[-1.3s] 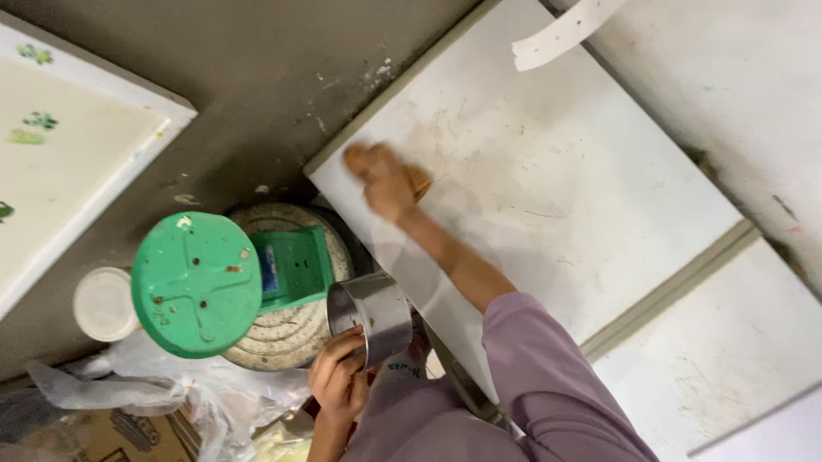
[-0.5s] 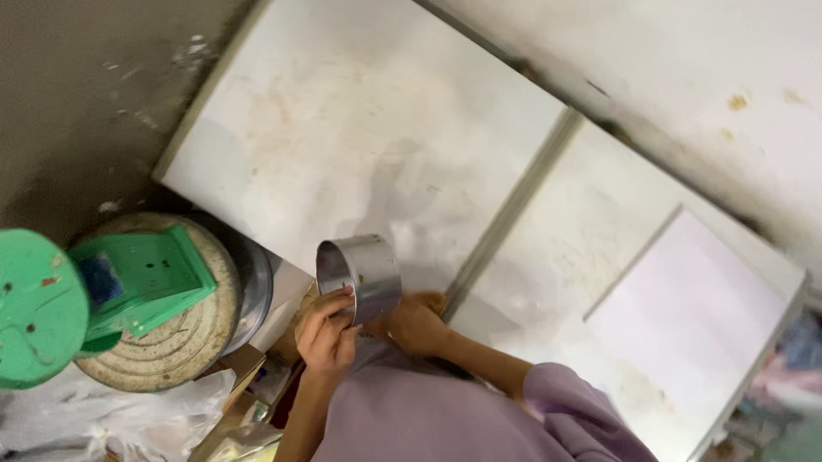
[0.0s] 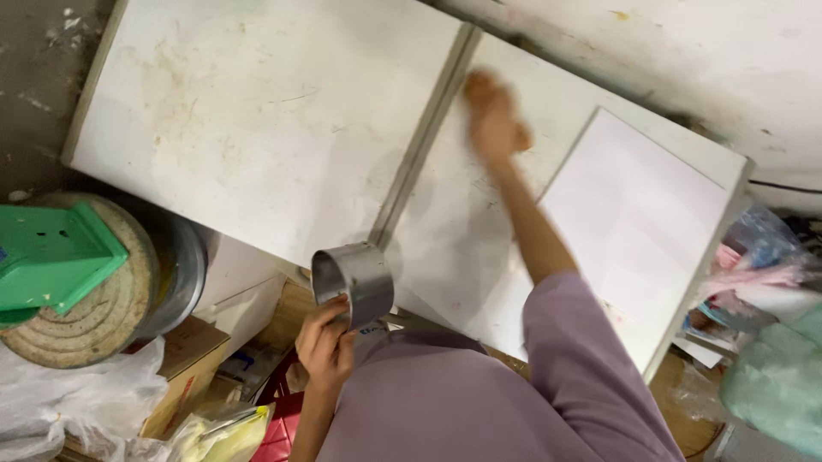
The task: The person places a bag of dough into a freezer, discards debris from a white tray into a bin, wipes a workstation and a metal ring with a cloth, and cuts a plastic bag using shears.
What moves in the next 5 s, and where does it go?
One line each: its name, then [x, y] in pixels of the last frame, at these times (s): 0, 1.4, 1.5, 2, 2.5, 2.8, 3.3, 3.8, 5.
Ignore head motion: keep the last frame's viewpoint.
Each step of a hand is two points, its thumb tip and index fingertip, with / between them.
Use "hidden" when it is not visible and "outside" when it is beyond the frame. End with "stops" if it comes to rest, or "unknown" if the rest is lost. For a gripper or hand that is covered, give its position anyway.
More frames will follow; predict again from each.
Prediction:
metal ring mold: [352, 285] [494, 179] [494, 179] [494, 179] [493, 236] [588, 295] outside outside outside
crumpled dark orange rag: [492, 108] [663, 317] [680, 280] [692, 146] [691, 219] [699, 230] stops
white square board: [625, 231] [625, 231] [615, 214] [593, 205] [538, 249] stops
left hand: [353, 317]/[348, 319] [522, 259]/[527, 237] [504, 238]/[503, 217] [476, 223]/[485, 204] [456, 253]/[456, 249] [526, 289]/[531, 287] [561, 449]/[584, 441] outside outside
right hand: [478, 121]/[477, 101] [659, 330]/[662, 308] [679, 287]/[682, 267] [684, 150]/[679, 133] [686, 229]/[688, 209] [617, 324]/[618, 307] outside outside outside

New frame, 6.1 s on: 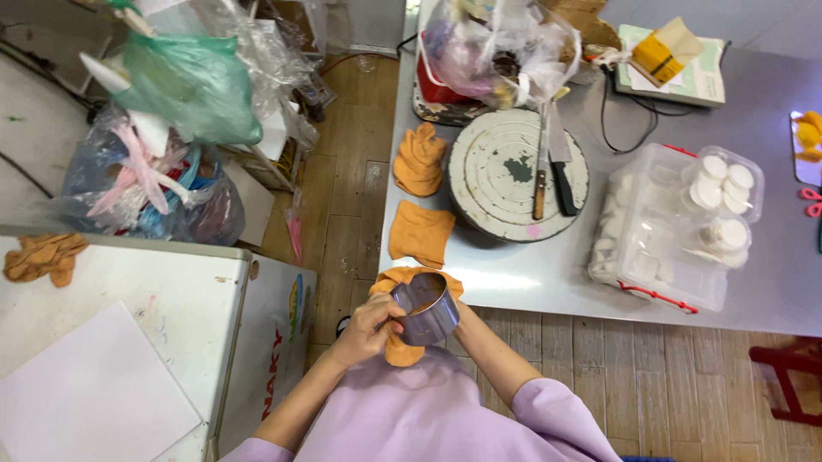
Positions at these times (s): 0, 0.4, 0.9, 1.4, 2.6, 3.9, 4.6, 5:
metal ring mold: [425, 309] [380, 273] [250, 270] [286, 264] [364, 272] [318, 273] [344, 262] [313, 270]
light orange cloth: [408, 308] [375, 310] [391, 263] [368, 265] [382, 253] [309, 254] [314, 306] [349, 227]
left hand: [402, 326]/[401, 317] [354, 302]/[359, 302] [262, 301]/[255, 305] [300, 293]/[296, 288] [338, 286]/[345, 286] [289, 267]/[294, 294] [307, 281]/[306, 294] [291, 252]/[301, 277]
right hand: [409, 270]/[389, 281] [381, 268]/[358, 273] [389, 255]/[377, 250] [363, 288]/[359, 275] [366, 253]/[374, 235] [332, 252]/[335, 245] [345, 268]/[341, 260] [354, 252]/[349, 233]

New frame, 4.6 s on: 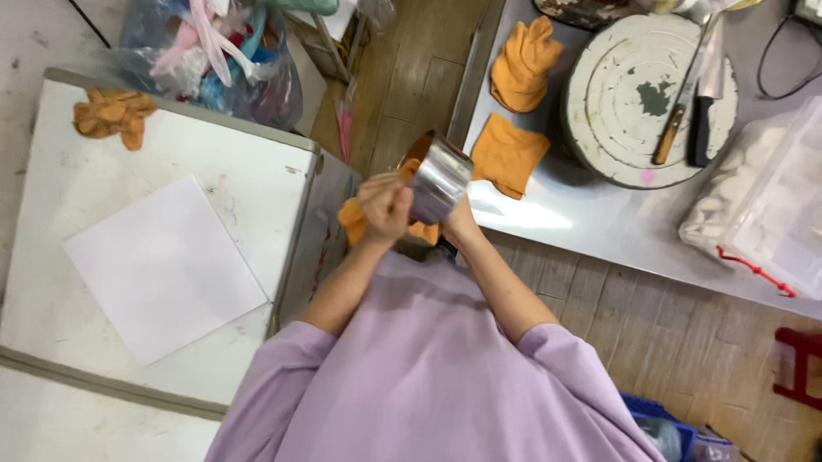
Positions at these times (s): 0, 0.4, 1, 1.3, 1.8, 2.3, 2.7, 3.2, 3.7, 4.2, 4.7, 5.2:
metal ring mold: [434, 177] [408, 181] [377, 152] [348, 163] [308, 157] [314, 160] [382, 162] [450, 158] [481, 204] [466, 180] [437, 178] [438, 174]
light orange cloth: [385, 216] [438, 137] [430, 204] [422, 183] [376, 186] [448, 181] [412, 171] [473, 232] [455, 190] [377, 186] [379, 194] [393, 199]
left hand: [405, 192]/[395, 206] [390, 157]/[392, 186] [322, 145]/[346, 170] [285, 151]/[315, 175] [246, 170]/[284, 177] [305, 163]/[305, 143] [416, 199]/[415, 169] [425, 201]/[427, 183] [437, 210]/[447, 191] [373, 189]/[394, 164] [413, 181]/[403, 161] [425, 200]/[427, 184]
right hand: [426, 183]/[421, 173] [440, 166]/[440, 143] [438, 187]/[421, 183] [451, 185]/[419, 182] [390, 195]/[385, 181] [530, 185]/[485, 130] [399, 158]/[396, 107] [491, 185]/[451, 168] [472, 164]/[464, 154] [475, 155]/[485, 130] [501, 158]/[510, 139] [432, 220]/[446, 214]

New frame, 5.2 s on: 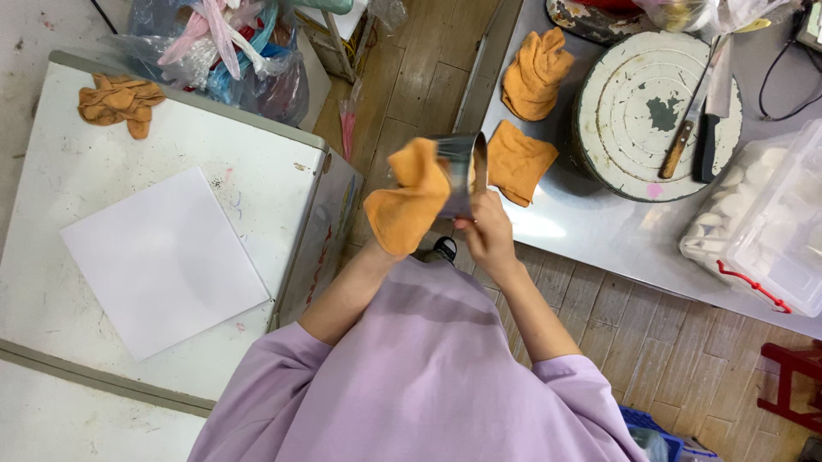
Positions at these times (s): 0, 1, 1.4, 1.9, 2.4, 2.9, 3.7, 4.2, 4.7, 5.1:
metal ring mold: [456, 176] [477, 169] [472, 169] [485, 197] [492, 212] [478, 203] [493, 209] [493, 207] [491, 189] [498, 178]
light orange cloth: [408, 199] [454, 212] [445, 202] [450, 207] [443, 225] [434, 220] [436, 228] [450, 223] [444, 214] [454, 212]
left hand: [441, 201]/[443, 185] [465, 211]/[459, 187] [453, 217]/[457, 209] [466, 244]/[464, 218] [453, 260]/[457, 230] [432, 219]/[433, 202] [446, 253]/[452, 218] [456, 250]/[467, 229] [466, 228]/[462, 209] [474, 232]/[467, 198]
right hand: [449, 222]/[463, 216] [478, 203]/[470, 198] [498, 197]/[482, 201] [502, 197]/[480, 190] [520, 179]/[489, 180] [496, 210]/[485, 236] [530, 184]/[497, 181] [534, 179]/[511, 182] [487, 212]/[470, 219] [503, 210]/[488, 231]

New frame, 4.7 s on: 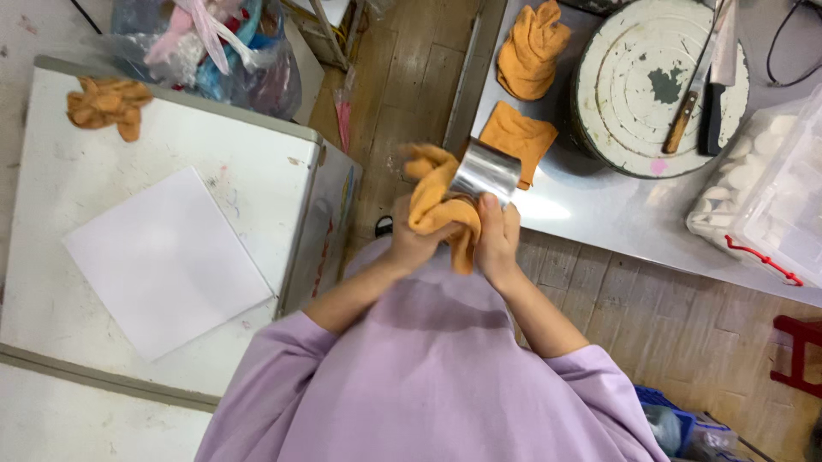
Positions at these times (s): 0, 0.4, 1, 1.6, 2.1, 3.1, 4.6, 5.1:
metal ring mold: [485, 175] [493, 162] [486, 185] [472, 180] [491, 188] [469, 176] [465, 199] [460, 190]
light orange cloth: [439, 203] [448, 200] [436, 217] [442, 217] [443, 205] [425, 197] [442, 155] [406, 141]
left hand: [462, 215]/[457, 196] [470, 220]/[461, 185] [468, 234]/[462, 206] [448, 225]/[448, 192] [452, 226]/[460, 210] [439, 178]/[434, 182] [451, 191]/[440, 157] [423, 169]/[421, 158]
right hand: [483, 198]/[466, 206] [499, 195]/[485, 217] [494, 204]/[483, 196] [519, 171]/[479, 183] [523, 154]/[498, 157] [467, 205]/[465, 230] [501, 219]/[500, 236] [483, 180]/[481, 204]

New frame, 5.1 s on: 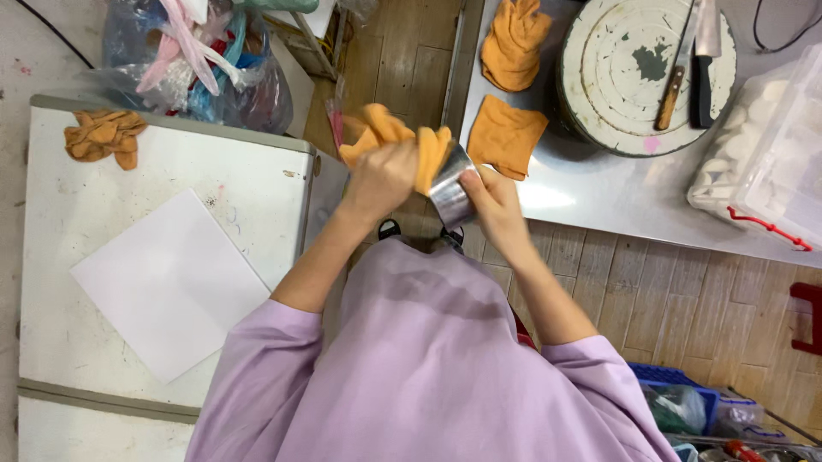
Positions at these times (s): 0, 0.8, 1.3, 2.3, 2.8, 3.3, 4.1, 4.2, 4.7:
metal ring mold: [455, 187] [458, 221] [540, 283] outside hidden hidden hidden hidden hidden
light orange cloth: [398, 145] [436, 267] [593, 237] [710, 352] [682, 373] [614, 381] [744, 370] [736, 350] [646, 299]
left hand: [418, 171]/[414, 160] [468, 232]/[475, 222] [578, 249]/[599, 244] [747, 307]/[717, 336] [740, 323]/[697, 360] [679, 306]/[643, 349] [758, 266]/[755, 280] [752, 238]/[753, 256] [638, 241]/[639, 251]
right hand: [475, 175]/[476, 200] [475, 256]/[489, 263] [601, 259]/[574, 263] outside unknown

